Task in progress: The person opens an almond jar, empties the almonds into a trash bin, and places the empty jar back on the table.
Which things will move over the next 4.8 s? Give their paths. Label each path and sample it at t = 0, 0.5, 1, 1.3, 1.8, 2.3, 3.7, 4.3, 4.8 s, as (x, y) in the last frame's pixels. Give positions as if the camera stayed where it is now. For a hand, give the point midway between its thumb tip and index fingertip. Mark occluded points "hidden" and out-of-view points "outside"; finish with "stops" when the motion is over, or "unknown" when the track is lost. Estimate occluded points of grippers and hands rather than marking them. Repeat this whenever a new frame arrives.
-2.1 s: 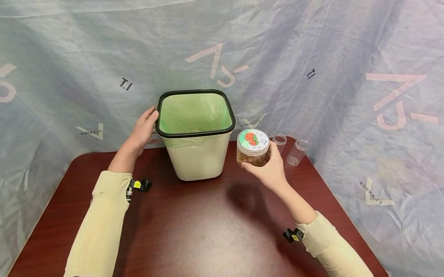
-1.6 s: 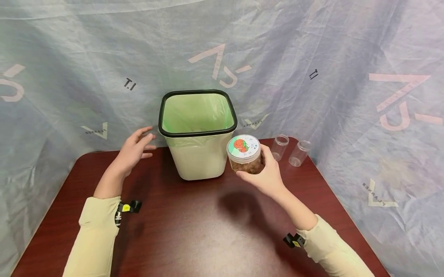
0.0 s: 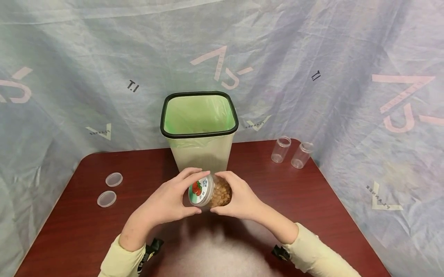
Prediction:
clear plastic almond jar: (215, 192) (214, 196) (218, 200) (218, 201) (216, 192) stops
jar lid with red and green label: (201, 189) (198, 195) (201, 199) (201, 200) (198, 191) (203, 186) (199, 190) stops
left hand: (206, 194) (205, 200) (208, 203) (207, 205) (206, 192) (201, 201) (203, 190) (195, 206) (198, 196)
right hand: (213, 194) (214, 197) (217, 201) (216, 203) (217, 195) (220, 190) (218, 193) stops

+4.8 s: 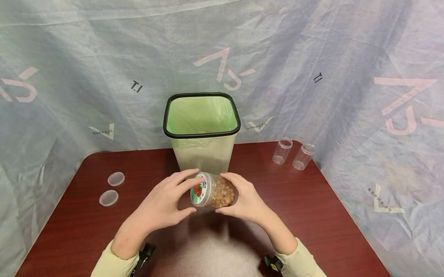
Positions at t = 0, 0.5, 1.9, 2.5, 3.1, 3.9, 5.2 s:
jar lid with red and green label: (201, 190) (200, 191) (200, 193) (193, 193) (182, 197) (163, 203) (145, 189)
left hand: (200, 196) (205, 191) (203, 197) (198, 195) (184, 198) (165, 204) (147, 190)

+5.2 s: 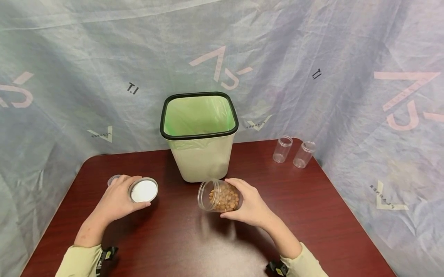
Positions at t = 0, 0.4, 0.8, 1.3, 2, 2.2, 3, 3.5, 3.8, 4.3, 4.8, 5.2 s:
jar lid with red and green label: (144, 191) (140, 188) (137, 187) (135, 187) (134, 188) (134, 189) (135, 191) stops
left hand: (146, 192) (141, 190) (138, 189) (136, 188) (135, 189) (135, 190) (136, 192) (136, 194) (136, 194) (136, 195) (136, 196) (136, 191)

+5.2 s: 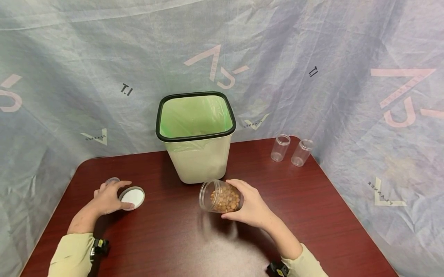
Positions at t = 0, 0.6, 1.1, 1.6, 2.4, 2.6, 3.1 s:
left hand: (133, 194) (135, 178) (138, 165) (144, 141) (154, 119) (157, 117) (163, 113)

